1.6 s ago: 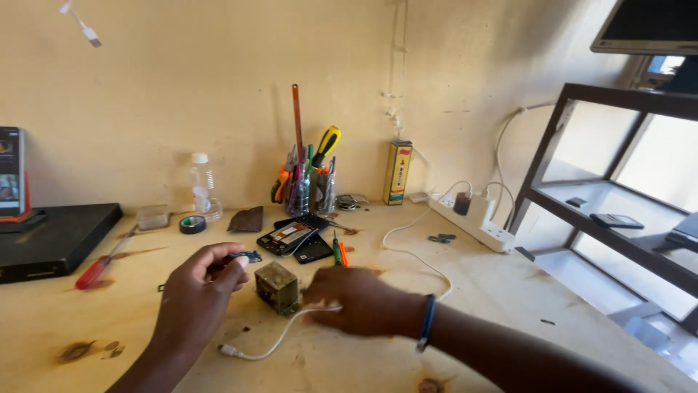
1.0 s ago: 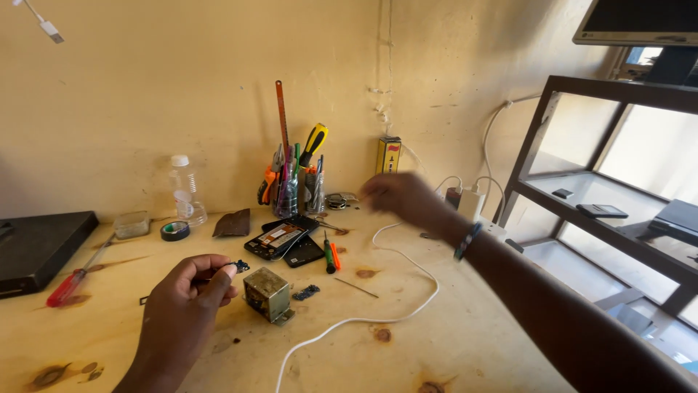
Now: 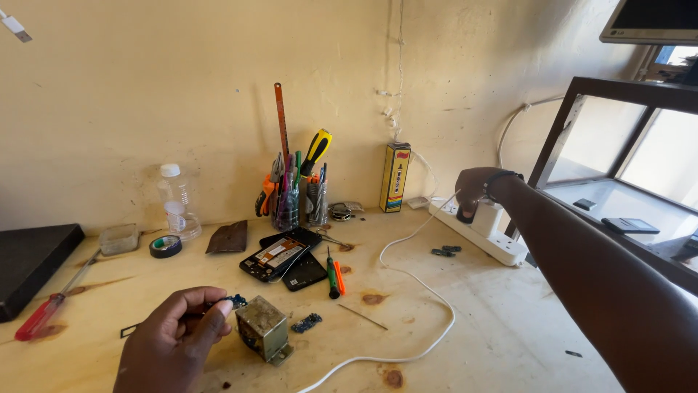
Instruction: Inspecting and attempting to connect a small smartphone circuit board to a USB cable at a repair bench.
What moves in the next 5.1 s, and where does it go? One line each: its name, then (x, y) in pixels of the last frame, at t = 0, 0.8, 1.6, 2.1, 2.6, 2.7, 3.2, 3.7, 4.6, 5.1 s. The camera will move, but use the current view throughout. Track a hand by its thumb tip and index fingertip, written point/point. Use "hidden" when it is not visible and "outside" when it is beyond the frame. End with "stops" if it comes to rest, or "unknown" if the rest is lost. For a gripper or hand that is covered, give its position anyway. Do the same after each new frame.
dark red charger plug: (466, 213) (464, 211) (450, 215) (454, 213) (470, 219) (468, 220) (468, 218) (458, 230) stops
white charger plug: (487, 219) (487, 219) (487, 219) (471, 223) (492, 228) (492, 228) (490, 227) (491, 234) hidden hidden
left hand: (225, 306)/(225, 298) (224, 309)/(223, 300) (225, 311)/(223, 301) (227, 314)/(225, 303) (230, 316)/(228, 305) (229, 318)/(228, 307) (231, 320)/(230, 307) (232, 311)/(231, 302) stops
right hand: (469, 213)/(472, 205) (468, 210)/(455, 218) (453, 214)/(449, 213) (462, 223)/(471, 215) (468, 219)/(488, 211) (469, 217)/(485, 212) (471, 213)/(477, 208) (481, 230)/(500, 214) (481, 262)/(461, 245) (476, 272)/(455, 254)

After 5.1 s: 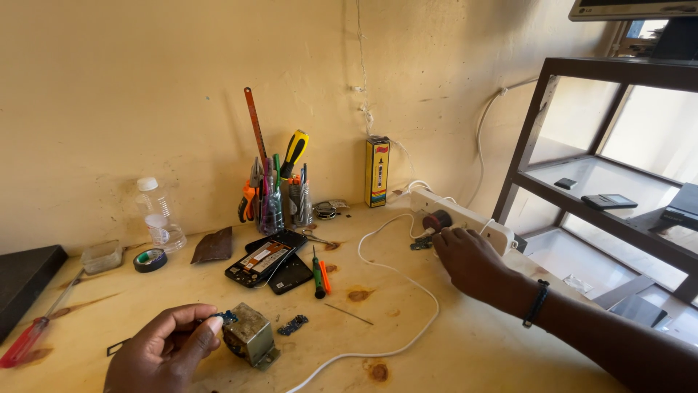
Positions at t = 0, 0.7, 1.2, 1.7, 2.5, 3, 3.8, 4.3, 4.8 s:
small blue circuit board: (226, 317) (221, 310) (218, 313) (220, 294) (268, 302) stops
white USB cable: (436, 303) (443, 317) (467, 321) (483, 323) (483, 306) (481, 303) stops
left hand: (216, 321)/(218, 313) (212, 320)/(217, 303) (206, 324)/(217, 312) (213, 304)/(214, 289) (262, 312)/(262, 287) (265, 314)/(263, 288) (265, 317)/(268, 291) (267, 322)/(266, 298) (269, 321)/(268, 298)
right hand: (461, 261)/(440, 245) outside (279, 340)/(263, 332) (271, 337)/(277, 330) (299, 298)/(295, 310) (301, 297)/(293, 307) (296, 304)/(294, 308) (294, 311)/(288, 318) (294, 312)/(289, 318)

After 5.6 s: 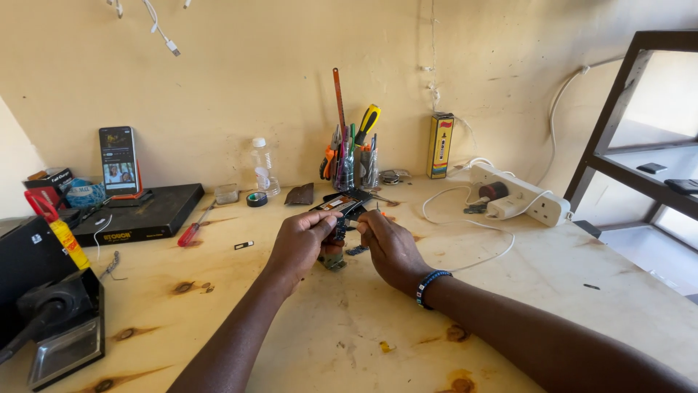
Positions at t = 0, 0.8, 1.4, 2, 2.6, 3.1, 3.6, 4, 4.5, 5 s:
small blue circuit board: (339, 228) (341, 227) (344, 231) (341, 218) (343, 230) (340, 231) (301, 214) (304, 217) (306, 223) (304, 226)
left hand: (330, 218)/(340, 212) (334, 217)/(338, 214) (344, 221)/(346, 221) (331, 208)/(337, 211) (343, 212)/(347, 216) (342, 213)/(345, 218) (302, 198)/(304, 206) (308, 200)/(307, 207) (309, 205)/(309, 210) (306, 209)/(306, 213)
right hand: (363, 224)/(360, 228) (361, 224)/(360, 224) (351, 232)/(351, 230) (362, 220)/(362, 217) (356, 228)/(358, 229) (357, 230)/(358, 235) (356, 229)/(359, 228) (363, 216)/(368, 217) (529, 193)/(537, 191) (527, 196)/(523, 183)

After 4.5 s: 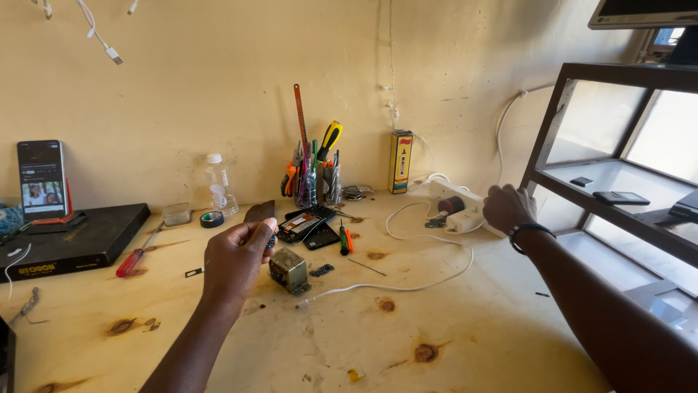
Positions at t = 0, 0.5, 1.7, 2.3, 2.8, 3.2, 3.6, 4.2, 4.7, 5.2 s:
small blue circuit board: (270, 241) (269, 245) (267, 248) (270, 248) (273, 246) (271, 250) (275, 254) (278, 255) stops
white USB cable: (468, 262) (468, 262) (468, 262) (468, 262) (477, 258) (405, 216) (461, 185) (403, 214) stops
white power strip: (471, 201) (473, 206) (480, 216) (488, 218) stops
left hand: (273, 222)/(274, 227) (271, 227)/(270, 231) (269, 230)/(271, 236) (271, 230)/(276, 243) (274, 231)/(274, 234) (273, 233)/(274, 235) (275, 237)/(277, 241) (278, 237)/(280, 242) stops
right hand: (484, 204)/(492, 202) (484, 207)/(479, 195) (494, 230)/(501, 209) (497, 186)/(487, 175) (354, 292)/(346, 291) (386, 168)/(378, 167) (410, 121)/(395, 126) (410, 184)/(393, 168) (434, 231)/(432, 228) (452, 215)/(441, 208)

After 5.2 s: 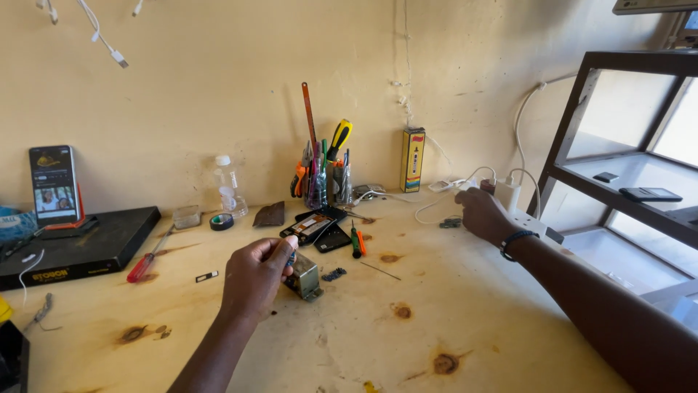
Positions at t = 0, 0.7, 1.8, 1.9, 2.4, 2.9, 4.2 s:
small blue circuit board: (292, 259) (306, 253) (310, 249) stops
left hand: (293, 241)/(294, 246) (309, 245)/(311, 241) (310, 262)/(308, 240) (313, 263)/(309, 240) (303, 256)/(303, 231) (302, 249)/(302, 230) (303, 237)/(310, 233)
right hand: (465, 213)/(453, 206) (314, 260)/(301, 235) (328, 252)/(323, 247) (332, 253)/(324, 245) (329, 254)/(325, 246) (326, 255)/(317, 248) (307, 274)/(315, 232)

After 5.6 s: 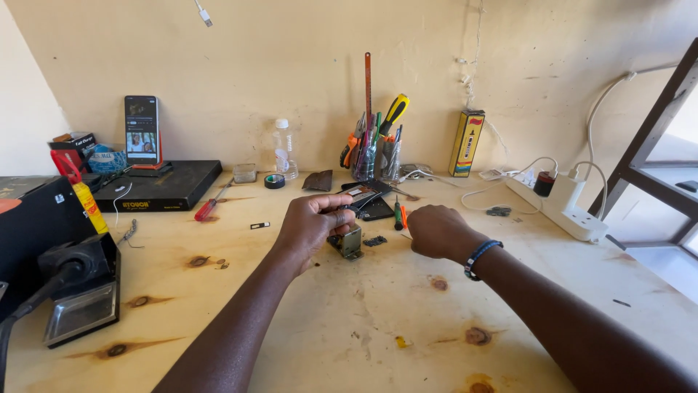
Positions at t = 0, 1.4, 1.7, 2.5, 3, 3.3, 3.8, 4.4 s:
small blue circuit board: (341, 210) (348, 225) (352, 221) (355, 212) (355, 214) (355, 211) (346, 206) (354, 212)
thin metal needle tool: (406, 236) (367, 223) (364, 222) (369, 211) (367, 213) (366, 211) stops
left hand: (351, 214)/(350, 198) (355, 233)/(351, 217) (359, 231)/(354, 210) (370, 222)/(363, 199) (371, 224)/(366, 199) (370, 222)/(365, 198) (361, 214)/(355, 194) (367, 226)/(358, 205)
right hand: (417, 244)/(421, 242) (377, 217)/(369, 215) (372, 223)/(364, 219) (371, 212)/(365, 208) (371, 215)/(367, 212) (371, 215)/(366, 210) (380, 208)/(370, 203) (383, 198)/(386, 191)

